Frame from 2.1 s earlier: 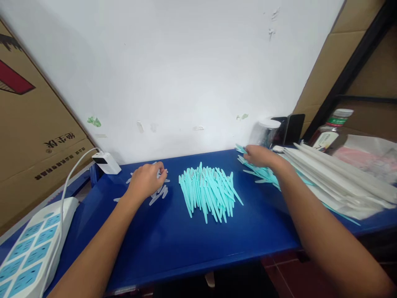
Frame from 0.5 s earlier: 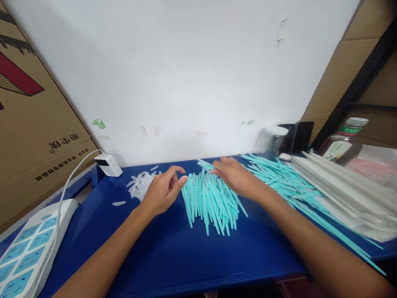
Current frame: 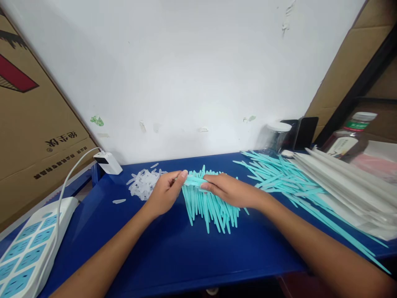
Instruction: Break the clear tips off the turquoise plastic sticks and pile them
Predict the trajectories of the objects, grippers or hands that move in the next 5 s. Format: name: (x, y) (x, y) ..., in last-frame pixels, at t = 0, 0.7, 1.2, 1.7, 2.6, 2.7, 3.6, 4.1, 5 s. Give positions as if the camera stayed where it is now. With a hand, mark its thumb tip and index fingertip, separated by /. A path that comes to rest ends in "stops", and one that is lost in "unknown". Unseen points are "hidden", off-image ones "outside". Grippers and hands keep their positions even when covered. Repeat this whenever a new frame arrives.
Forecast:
turquoise plastic stick: (198, 180) (209, 165) (209, 160) (220, 159) (231, 171) (231, 168) (201, 196) (203, 194) (228, 172)
turquoise plastic stick: (196, 183) (176, 159) (195, 177) (214, 167) (225, 174) (225, 173) hidden hidden hidden
left hand: (187, 174)/(178, 190) (160, 155)/(150, 172) (181, 169)/(172, 185) (163, 162)/(152, 177) (167, 170)/(159, 183) (167, 170)/(159, 183) (209, 202)/(202, 197) (190, 178)/(177, 194) (169, 163)/(157, 180)
right hand: (201, 187)/(209, 194) (214, 170)/(228, 178) (206, 171)/(216, 179) (223, 166)/(229, 168) (223, 178)/(236, 185) (225, 173)/(237, 182) (200, 215)/(195, 192) (203, 192)/(219, 197) (228, 175)/(235, 186)

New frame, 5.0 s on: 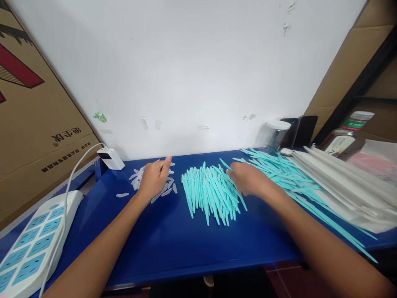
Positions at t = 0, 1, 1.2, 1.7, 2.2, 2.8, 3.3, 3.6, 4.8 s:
small bunch of turquoise sticks: hidden hidden hidden (245, 158) (213, 165) (201, 164) (216, 175) (213, 179) (212, 180)
left hand: (171, 158)/(160, 174) (172, 174)/(173, 162) (163, 171)/(167, 160) (170, 169)/(170, 157) (185, 169)/(187, 166) (177, 160)/(174, 174) (195, 174)/(191, 183) (195, 172)/(190, 184) (197, 178)/(194, 188)
right hand: (228, 171)/(234, 181) (243, 163)/(256, 162) (242, 170)/(253, 169) (247, 163)/(249, 159) (216, 169)/(222, 175) (212, 174)/(221, 182) (210, 178)/(214, 181) (211, 175)/(215, 185) (211, 184)/(208, 180)

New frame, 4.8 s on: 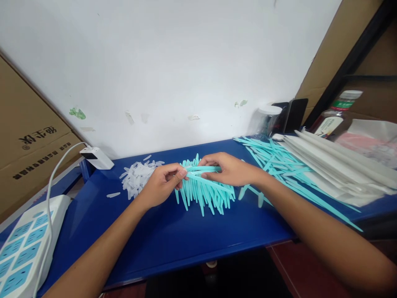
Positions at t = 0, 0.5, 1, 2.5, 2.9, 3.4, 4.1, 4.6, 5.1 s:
small bunch of turquoise sticks: (203, 172) (203, 173) (204, 173) (214, 164) (215, 164) (216, 172) hidden hidden hidden
left hand: (188, 172)/(186, 182) (187, 171)/(185, 181) (189, 174)/(187, 183) (150, 149)/(149, 161) (160, 158)/(156, 169) (160, 160)/(153, 171) (153, 168)/(146, 172) (153, 162)/(147, 165) (155, 163)/(149, 167)
right hand: (203, 177)/(200, 173) (203, 176)/(204, 172) (201, 172)/(206, 178) (206, 167)/(214, 178) (208, 163)/(219, 174) (211, 167)/(213, 164) (242, 165)/(249, 164) (250, 196)/(245, 169) (258, 178)/(251, 167)

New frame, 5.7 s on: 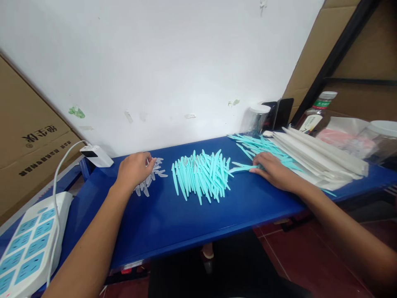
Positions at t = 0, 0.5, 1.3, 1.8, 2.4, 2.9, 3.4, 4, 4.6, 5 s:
small bunch of turquoise sticks: (247, 167) (254, 156) (198, 146) (187, 159) (190, 156) (187, 160) (186, 157) (188, 155) (189, 156) (191, 160)
left hand: (156, 160)/(151, 164) (156, 159)/(151, 164) (169, 155)/(168, 150) (178, 159)/(174, 168) (184, 165)/(181, 171) (188, 165)/(185, 174) (178, 158)/(177, 171) stops
right hand: (251, 170)/(254, 168) (256, 159)/(259, 163) (204, 145)/(214, 151) (195, 159)/(204, 167) (196, 155)/(202, 162) (193, 161)/(199, 167) (193, 159)/(200, 166) (196, 150)/(205, 163) (196, 149)/(195, 154) (194, 156)/(193, 160)

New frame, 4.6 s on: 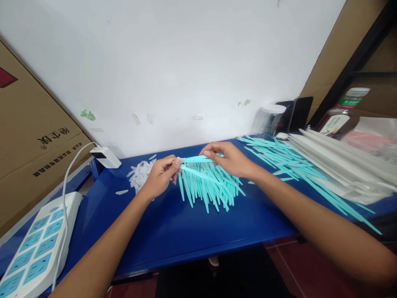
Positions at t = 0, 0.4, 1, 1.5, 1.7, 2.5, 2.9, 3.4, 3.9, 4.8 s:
small bunch of turquoise sticks: (196, 160) (198, 164) (198, 166) (198, 171) (196, 160) (199, 162) (203, 160) (221, 167) hidden hidden
turquoise plastic stick: (200, 174) (201, 177) (198, 178) (201, 184) (191, 174) (195, 176) (190, 173) (191, 163) (198, 175) (217, 167)
left hand: (181, 160)/(179, 173) (184, 162)/(180, 175) (182, 161)/(176, 176) (187, 165)/(180, 180) (175, 156)/(170, 171) (179, 159)/(174, 176) (174, 156)/(170, 172) (173, 152)/(170, 168) (184, 161)/(177, 177) (161, 170)/(153, 176)
right hand: (204, 152)/(202, 157) (201, 160)/(200, 164) (202, 161)/(203, 160) (199, 176)/(208, 175) (206, 167)/(217, 169) (207, 152)/(210, 163) (211, 159)/(223, 171) (219, 167)/(230, 175) (199, 179)/(219, 179) (210, 158)/(223, 163)

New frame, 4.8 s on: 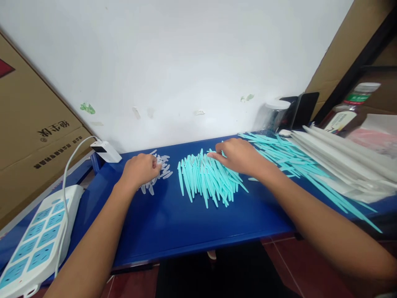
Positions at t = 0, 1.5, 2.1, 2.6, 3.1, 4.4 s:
turquoise plastic stick: hidden (195, 157) (182, 156) (185, 167) (183, 174) hidden
clear plastic tip: hidden (201, 149) (218, 137) (215, 142) (211, 144) hidden
left hand: (161, 166)/(152, 171) (191, 166)/(188, 179) (179, 161)/(174, 170) (180, 174)/(181, 166) (184, 166)/(186, 161) (169, 163)/(166, 166)
right hand: (210, 154)/(223, 159) (199, 153)/(199, 151) (218, 130)/(220, 135) (215, 138)/(216, 141) (211, 140)/(211, 144) (265, 181)/(267, 176)

